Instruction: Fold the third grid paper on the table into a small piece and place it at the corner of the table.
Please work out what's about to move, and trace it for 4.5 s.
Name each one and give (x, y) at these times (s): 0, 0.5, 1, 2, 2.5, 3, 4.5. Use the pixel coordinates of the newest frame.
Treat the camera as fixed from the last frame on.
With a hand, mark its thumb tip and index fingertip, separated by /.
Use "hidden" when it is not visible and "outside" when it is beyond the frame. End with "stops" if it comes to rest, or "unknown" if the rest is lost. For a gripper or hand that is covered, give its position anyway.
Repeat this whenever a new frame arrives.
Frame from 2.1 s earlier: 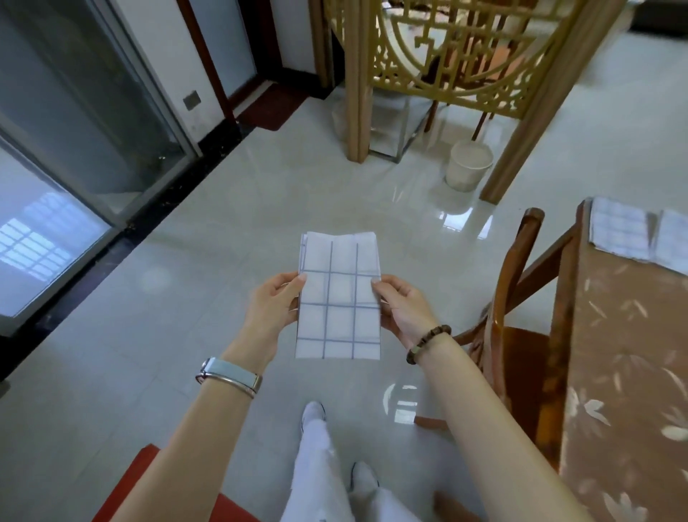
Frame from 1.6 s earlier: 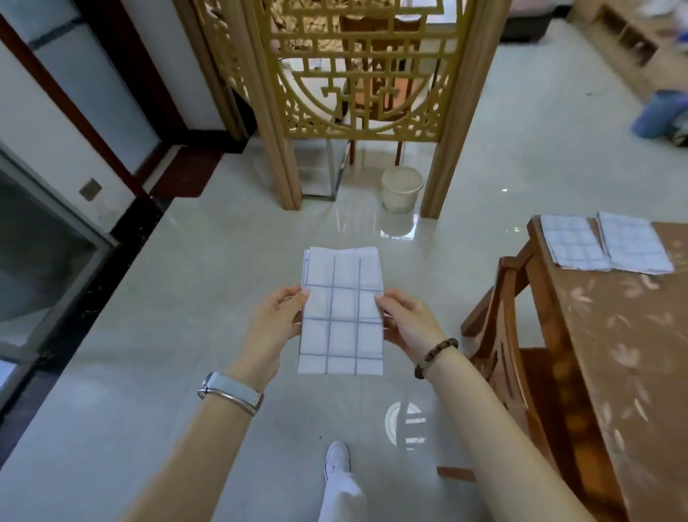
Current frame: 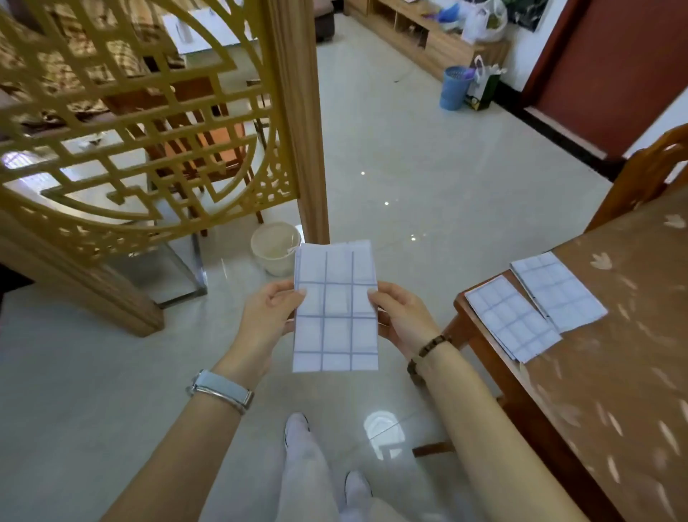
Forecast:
white grid paper: (335, 307) (360, 213) (377, 175) (520, 136) (598, 170) (634, 196) (592, 260)
left hand: (303, 289)/(303, 283) (342, 184)/(342, 185) (362, 152)/(364, 156) (514, 112)/(518, 114) (604, 146)/(607, 152) (650, 184)/(653, 188) (632, 250)/(633, 257)
right hand: (368, 293)/(359, 289) (388, 214)/(382, 209) (399, 178)/(396, 170) (542, 148)/(540, 143) (614, 189)/(617, 188) (633, 221)/(643, 227) (611, 285)/(598, 291)

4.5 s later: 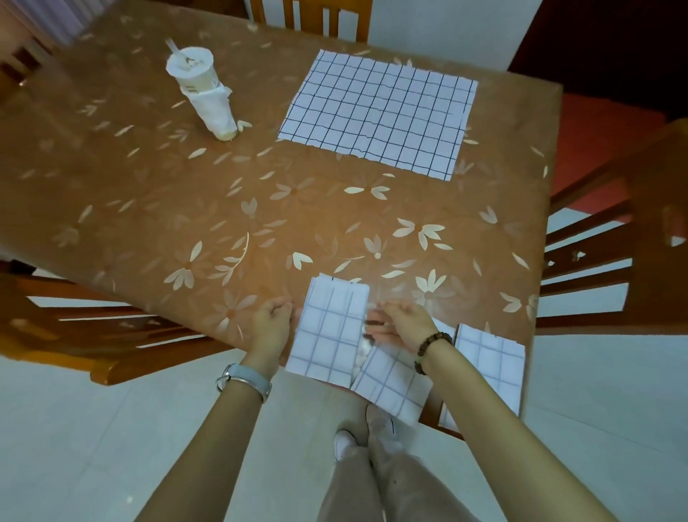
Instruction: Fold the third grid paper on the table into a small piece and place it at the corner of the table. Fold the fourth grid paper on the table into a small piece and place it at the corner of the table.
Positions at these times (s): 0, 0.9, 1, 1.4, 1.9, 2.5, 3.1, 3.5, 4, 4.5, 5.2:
left hand: (287, 304)/(292, 298) (314, 305)/(335, 303) (332, 309)/(355, 307) (423, 315)/(439, 311) (597, 350)/(607, 346) outside outside outside outside outside outside
right hand: (383, 309)/(380, 314) (472, 358)/(436, 349) (497, 372)/(460, 355) (655, 431)/(591, 393) outside outside outside outside outside outside outside

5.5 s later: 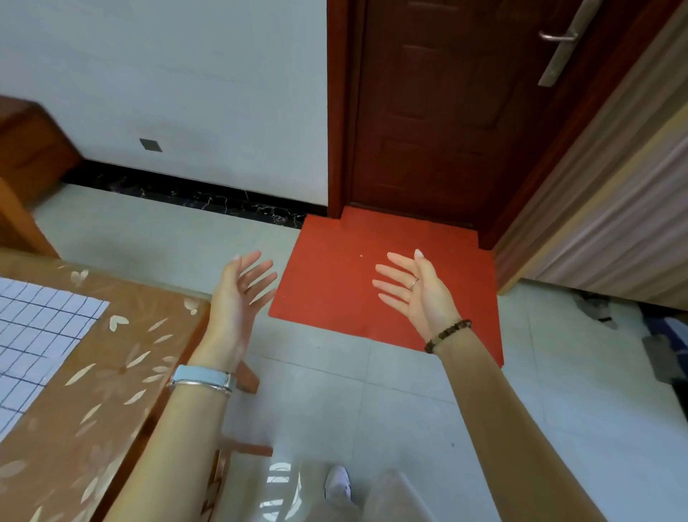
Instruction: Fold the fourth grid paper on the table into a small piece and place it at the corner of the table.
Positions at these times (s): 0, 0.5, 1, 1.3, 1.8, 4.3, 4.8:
left hand: (240, 258)/(264, 254) (219, 206)/(240, 202) (194, 183)/(208, 177) (166, 190)/(172, 188) (73, 173)/(84, 170) outside/(2, 372) outside
right hand: (414, 252)/(386, 256) (357, 177)/(339, 188) (308, 129)/(294, 142) (266, 126)/(255, 140) (178, 105)/(169, 120) outside outside

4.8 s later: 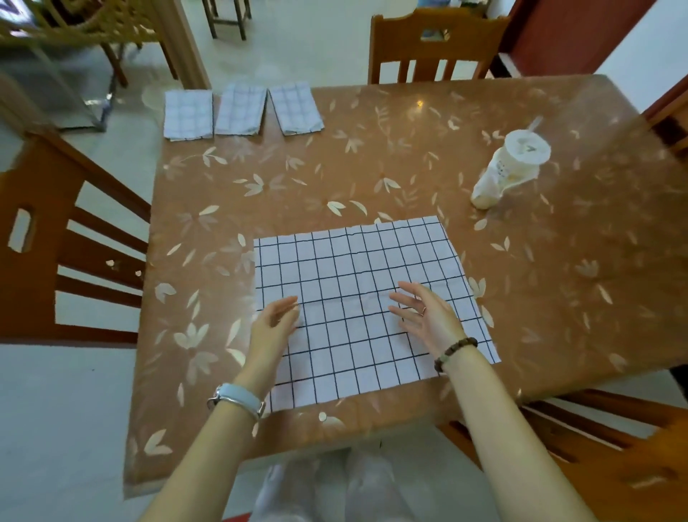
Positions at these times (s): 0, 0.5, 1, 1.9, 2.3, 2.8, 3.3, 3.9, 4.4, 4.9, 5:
white grid paper: (363, 307) (363, 307) (363, 307) (365, 306) (368, 300) (371, 298) (388, 290) (400, 289) stops
left hand: (297, 309)/(297, 299) (425, 365)/(424, 333) (432, 373)/(429, 341) (436, 358)/(437, 345) (422, 336)/(427, 336) (398, 353)/(401, 352) (309, 371)/(312, 376) (300, 292)/(296, 292) (298, 278)/(296, 287) (295, 277)/(292, 276) (296, 283)/(283, 267)
right hand: (412, 284)/(397, 286) (502, 316)/(491, 321) (505, 331)/(500, 334) (477, 315)/(469, 316) (488, 313)/(502, 278) (495, 298)/(490, 291) (502, 277)/(502, 287) (505, 262)/(501, 266) (486, 269)/(487, 273) (486, 264)/(485, 265) (483, 262)/(490, 252)

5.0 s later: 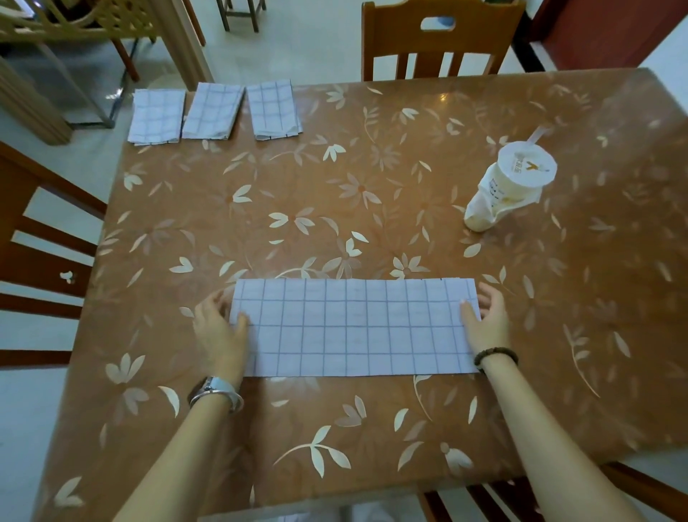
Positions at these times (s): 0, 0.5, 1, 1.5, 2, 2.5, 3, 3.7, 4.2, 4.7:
white grid paper: (356, 327) (354, 328) (354, 328) (354, 328) (354, 328) (355, 328) (317, 327) (325, 333) (342, 331) (343, 331)
left hand: (240, 316)/(226, 297) (353, 337)/(349, 309) (320, 329)/(298, 303) (264, 342)/(240, 325) (232, 366)/(213, 351) (239, 363)/(240, 367) (207, 329)/(219, 317) (250, 339)/(249, 342) (302, 375)/(292, 353) (253, 337)/(245, 323)
right hand: (464, 301)/(476, 288) (355, 331)/(356, 300) (395, 319)/(402, 287) (381, 316)/(387, 288) (316, 338)/(324, 306) (306, 346)/(314, 313) (293, 305)/(302, 270) (268, 301)/(257, 309) (303, 324)/(302, 304) (293, 323)/(291, 300)

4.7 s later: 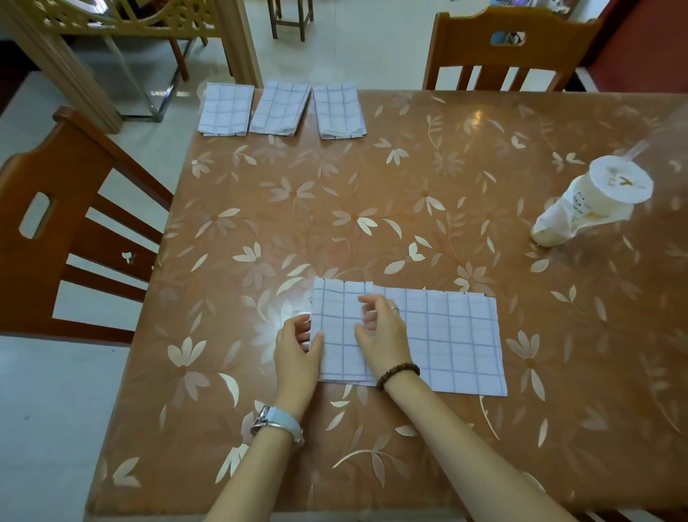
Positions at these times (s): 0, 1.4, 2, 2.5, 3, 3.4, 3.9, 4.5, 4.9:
white grid paper: (411, 336) (368, 266) (407, 340) (411, 337) (404, 342) (384, 340) (374, 344) stops
left hand: (318, 333)/(311, 318) (332, 246)/(337, 258) (413, 316)/(417, 324) (416, 319)/(420, 325) (402, 335)/(404, 327) (334, 321)/(354, 320) (334, 345)/(338, 342) (316, 346)/(319, 339) (317, 345)/(313, 324)

